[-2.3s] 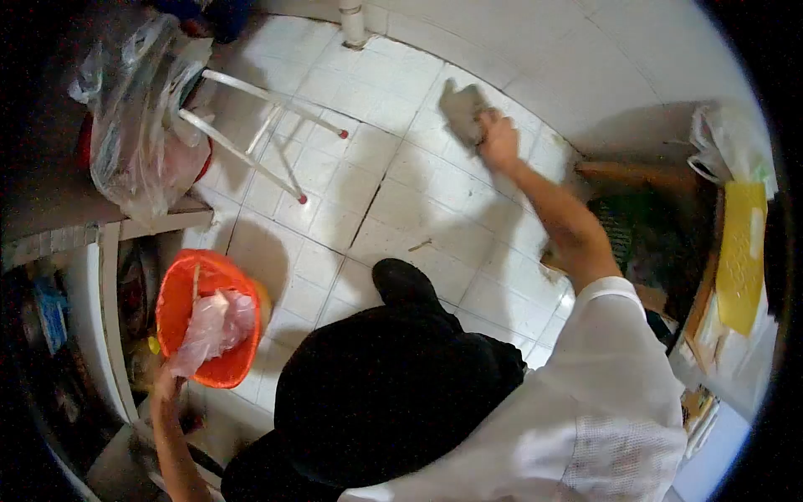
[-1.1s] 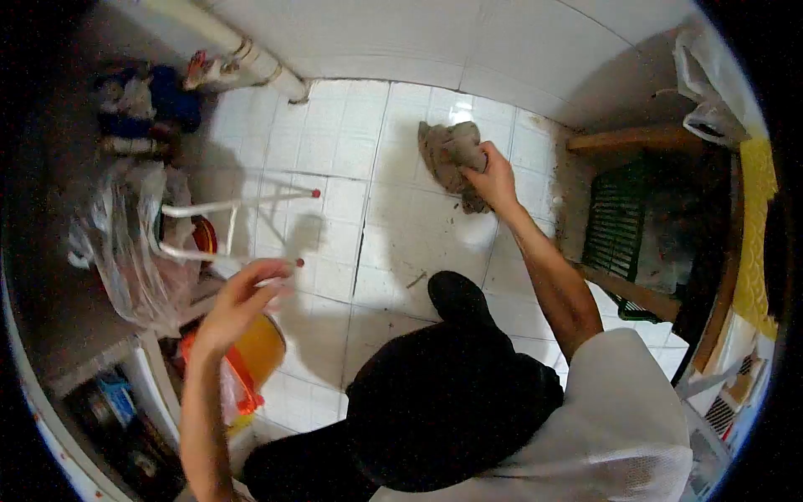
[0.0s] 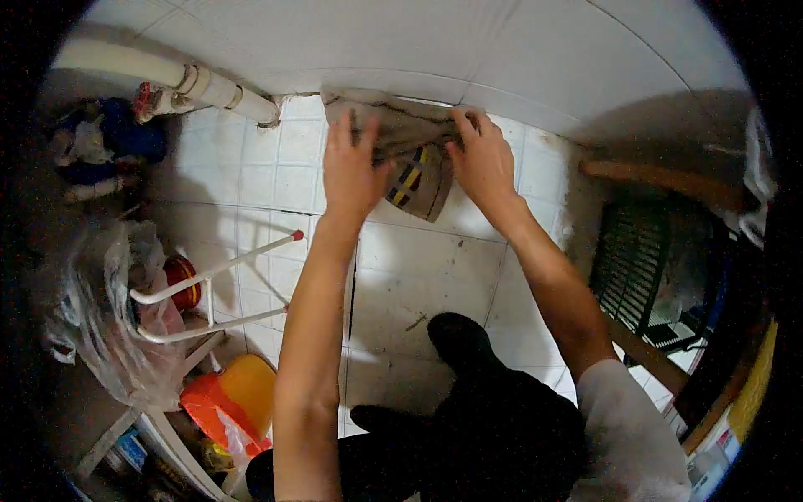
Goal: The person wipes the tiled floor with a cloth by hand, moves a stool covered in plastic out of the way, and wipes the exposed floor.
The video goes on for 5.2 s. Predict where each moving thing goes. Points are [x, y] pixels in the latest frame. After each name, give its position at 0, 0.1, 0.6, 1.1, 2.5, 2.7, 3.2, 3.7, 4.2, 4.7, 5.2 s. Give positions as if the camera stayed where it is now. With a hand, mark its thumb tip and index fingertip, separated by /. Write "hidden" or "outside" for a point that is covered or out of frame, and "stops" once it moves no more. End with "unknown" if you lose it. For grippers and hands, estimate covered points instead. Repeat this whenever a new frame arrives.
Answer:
grey-brown cleaning cloth: [404, 141] [403, 143] [395, 183] [398, 277] [364, 125] [366, 91] [422, 133] [396, 122] [445, 132] [452, 173] [449, 170]
left hand: [388, 158]/[373, 115] [386, 162]/[380, 123] [372, 182]/[379, 163] [348, 249]/[344, 229] [151, 111]/[152, 97] [141, 54]/[138, 35] [351, 162]/[341, 136] [344, 110]/[307, 92] [417, 125]/[381, 98] [417, 176]/[401, 138] [408, 173]/[388, 135]
right hand: [453, 143]/[455, 117] [438, 145]/[433, 116] [430, 191]/[413, 174] [408, 246]/[410, 233] [540, 99]/[553, 92] [572, 85]/[583, 73] [536, 160]/[557, 154] [494, 135]/[525, 131] [509, 145]/[534, 133] [505, 158]/[522, 143] [546, 146]/[559, 145]

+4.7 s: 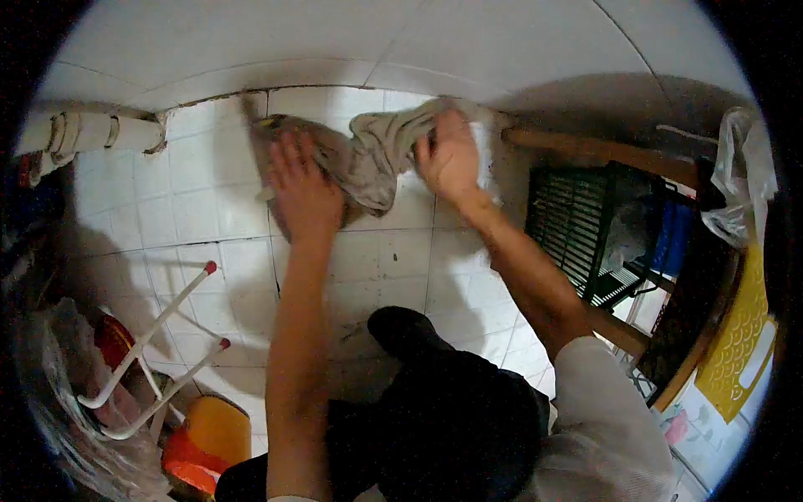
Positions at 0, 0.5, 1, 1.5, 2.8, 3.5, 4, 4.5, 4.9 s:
grey-brown cleaning cloth: [364, 166] [361, 163] [346, 146] [337, 163] [377, 195] [373, 205] [375, 215] stops
left hand: [325, 175]/[302, 136] [314, 174]/[287, 136] [270, 163]/[225, 139] [288, 179]/[242, 150] [337, 212]/[299, 173] unknown
right hand: [422, 139]/[440, 119] [468, 120]/[481, 117] [461, 118]/[474, 113] [453, 130]/[457, 129] [472, 261]/[474, 256] [470, 246]/[488, 223] [472, 227]/[497, 205] [483, 192]/[500, 175] [478, 213]/[492, 191]

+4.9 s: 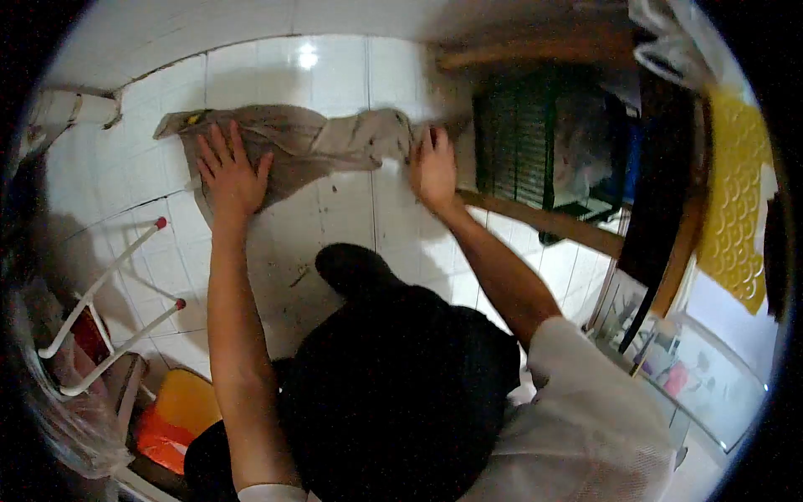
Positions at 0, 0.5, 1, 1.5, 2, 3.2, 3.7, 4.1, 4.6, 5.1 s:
right hand: [417, 139]/[429, 115] [408, 81]/[423, 65] [397, 57]/[415, 43] [390, 67]/[415, 57] [423, 88]/[444, 81] [421, 97]/[435, 89] [409, 123]/[437, 113] [411, 155]/[426, 160] [421, 180]/[433, 168] [452, 126]/[454, 124]

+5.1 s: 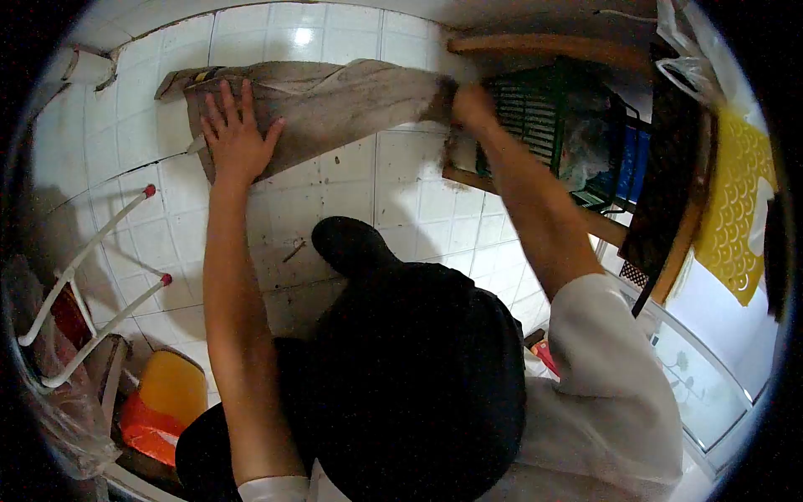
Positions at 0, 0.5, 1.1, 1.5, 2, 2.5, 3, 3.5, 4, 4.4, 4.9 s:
grey-brown cleaning cloth: [320, 108] [320, 112] [320, 110] [294, 143] [283, 111] [297, 182] [299, 114] [249, 148] [294, 74] [253, 21] [265, 43]
right hand: [457, 108]/[459, 107] [450, 116]/[452, 119] [461, 105]/[469, 96] [335, 135]/[320, 111] [332, 40]/[332, 22] [376, 98]/[368, 67] [305, 42]/[318, 14] [256, 115]/[239, 80] [343, 63]/[389, 31] [339, 23]/[361, 2] [345, 57]/[348, 37]

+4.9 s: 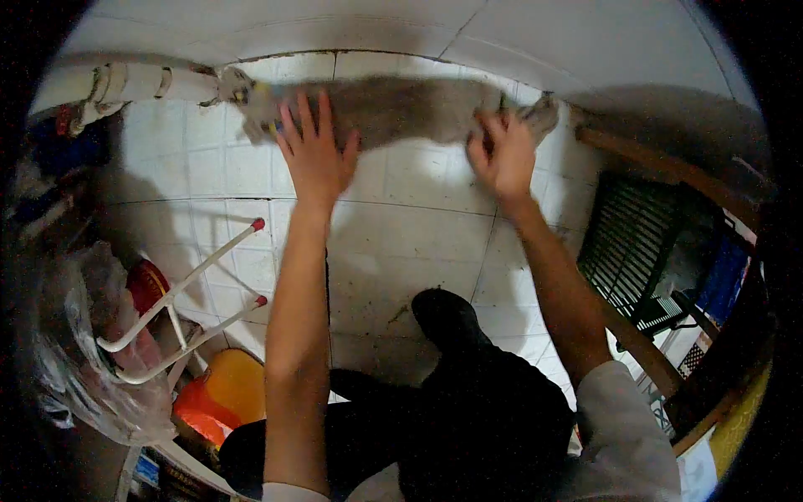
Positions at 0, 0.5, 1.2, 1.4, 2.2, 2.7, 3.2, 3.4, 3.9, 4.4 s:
grey-brown cleaning cloth: [395, 108] [377, 140] [322, 110] [338, 102] [295, 109] [405, 227] [389, 132] [407, 159] [459, 234] [438, 119]
left hand: [357, 132]/[323, 93] [331, 155]/[298, 124] [267, 123]/[236, 113] [285, 80]/[257, 64] [224, 129]/[190, 133] [377, 272]/[333, 270] [319, 158]/[270, 148] [346, 199]/[302, 189] [362, 275]/[348, 269] [381, 156]/[377, 122]
right hand: [478, 140]/[483, 118] [494, 143]/[503, 131] [408, 123]/[414, 86] [409, 116]/[421, 80] [365, 106]/[350, 73] [467, 215]/[459, 185] [467, 112]/[481, 81] [486, 158]/[497, 126] [542, 228]/[554, 199] [520, 120]/[533, 99]

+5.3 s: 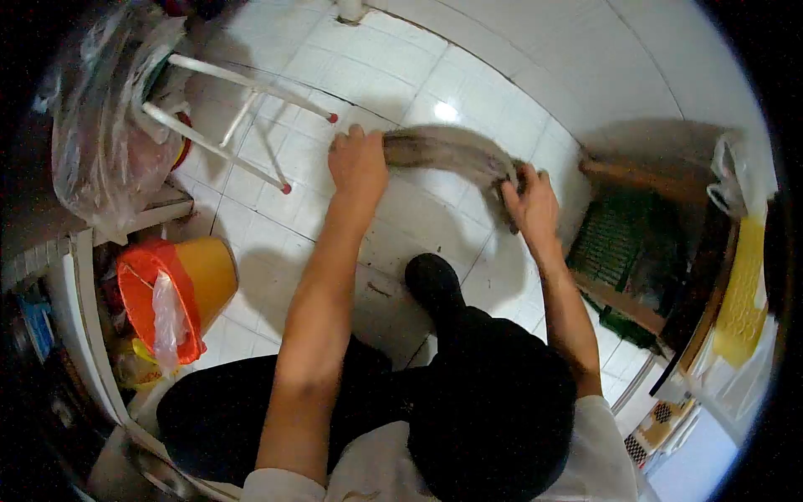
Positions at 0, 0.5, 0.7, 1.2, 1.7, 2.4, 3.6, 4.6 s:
grey-brown cleaning cloth: [439, 151] [409, 116] [439, 206] [532, 174] [517, 184] [501, 205] [514, 200] [505, 206]
left hand: [372, 151]/[373, 142] [347, 152]/[350, 143] [383, 198]/[380, 198] [454, 183]/[458, 176] [477, 191]/[481, 182] [451, 210]/[464, 196] [471, 202]/[478, 193] [463, 199]/[475, 192]
right hand: [506, 184]/[519, 168] [471, 126]/[477, 107] [487, 243]/[497, 226] [586, 200]/[598, 190] [559, 215]/[564, 212] [535, 232]/[552, 227] [541, 214]/[544, 230] [542, 237]/[547, 232]

